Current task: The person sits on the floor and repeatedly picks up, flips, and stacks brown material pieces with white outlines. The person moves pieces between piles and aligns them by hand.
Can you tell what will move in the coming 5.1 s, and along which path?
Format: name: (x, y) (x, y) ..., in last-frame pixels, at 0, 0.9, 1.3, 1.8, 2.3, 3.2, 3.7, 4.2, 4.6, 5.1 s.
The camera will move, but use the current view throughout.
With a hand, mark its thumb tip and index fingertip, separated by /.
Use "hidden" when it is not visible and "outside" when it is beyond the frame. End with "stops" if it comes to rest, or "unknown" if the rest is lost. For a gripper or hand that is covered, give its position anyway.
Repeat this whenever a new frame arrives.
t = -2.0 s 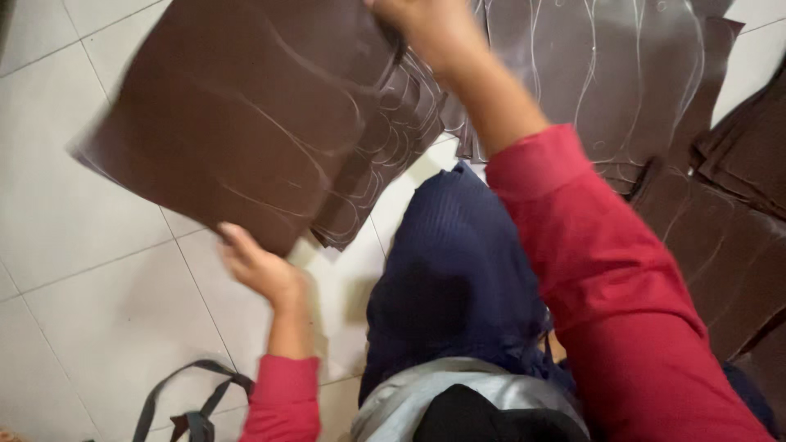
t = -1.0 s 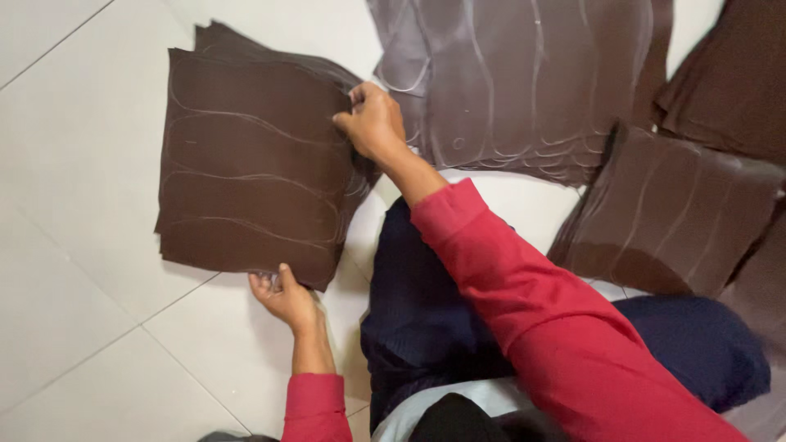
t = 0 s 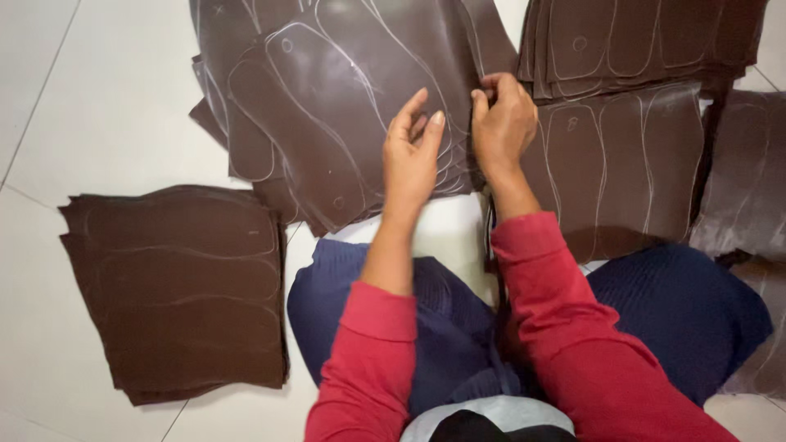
brown outlined sheets marked 0: (356, 104) (359, 96) (355, 102) (353, 106) (356, 102) (342, 108) (344, 107) (366, 100) (408, 68) (522, 22)
left hand: (438, 113)/(423, 87) (384, 106)/(385, 103) (376, 103)/(378, 123) (391, 95)/(380, 96) (390, 99)/(389, 111) (362, 98)/(367, 95) (405, 93)/(400, 79) (415, 111)/(385, 86) (405, 105)/(384, 80) (389, 102)/(360, 84)
right hand: (475, 89)/(486, 79) (460, 91)/(474, 85) (381, 160)/(381, 141) (467, 103)/(488, 84) (428, 121)/(438, 105) (390, 161)/(397, 126) (441, 114)/(443, 97) (447, 125)/(470, 99) (470, 92)/(479, 78) unknown

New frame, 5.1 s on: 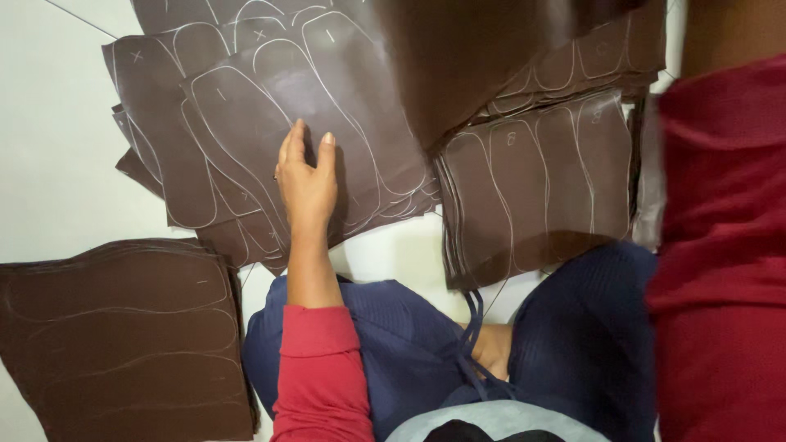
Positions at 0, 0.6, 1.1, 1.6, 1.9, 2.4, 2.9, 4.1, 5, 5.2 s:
brown outlined sheets marked 0: (437, 76) (557, 25) stops
brown outlined sheets marked 1: (307, 123) (307, 123) (331, 115) (250, 144) (277, 119) (281, 117) (301, 110) (302, 128) (157, 345) (161, 364)
left hand: (329, 137)/(298, 120) (306, 133)/(244, 127) (268, 141)/(199, 144) (234, 134)/(154, 131) (273, 127)/(226, 114) (238, 161)/(160, 174) (246, 157)/(208, 178) (212, 153)/(217, 156) outside/(182, 431) outside/(193, 432)

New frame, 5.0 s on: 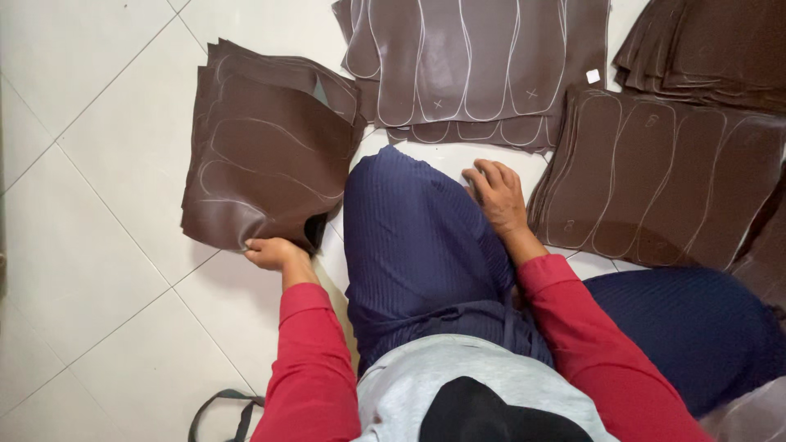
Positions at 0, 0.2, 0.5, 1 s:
brown outlined sheets marked 1: (270, 166) (267, 180) (233, 135) (235, 97)
left hand: (246, 246)/(250, 242) (251, 252)/(257, 247) (160, 134)/(159, 120) (147, 149)/(138, 141)

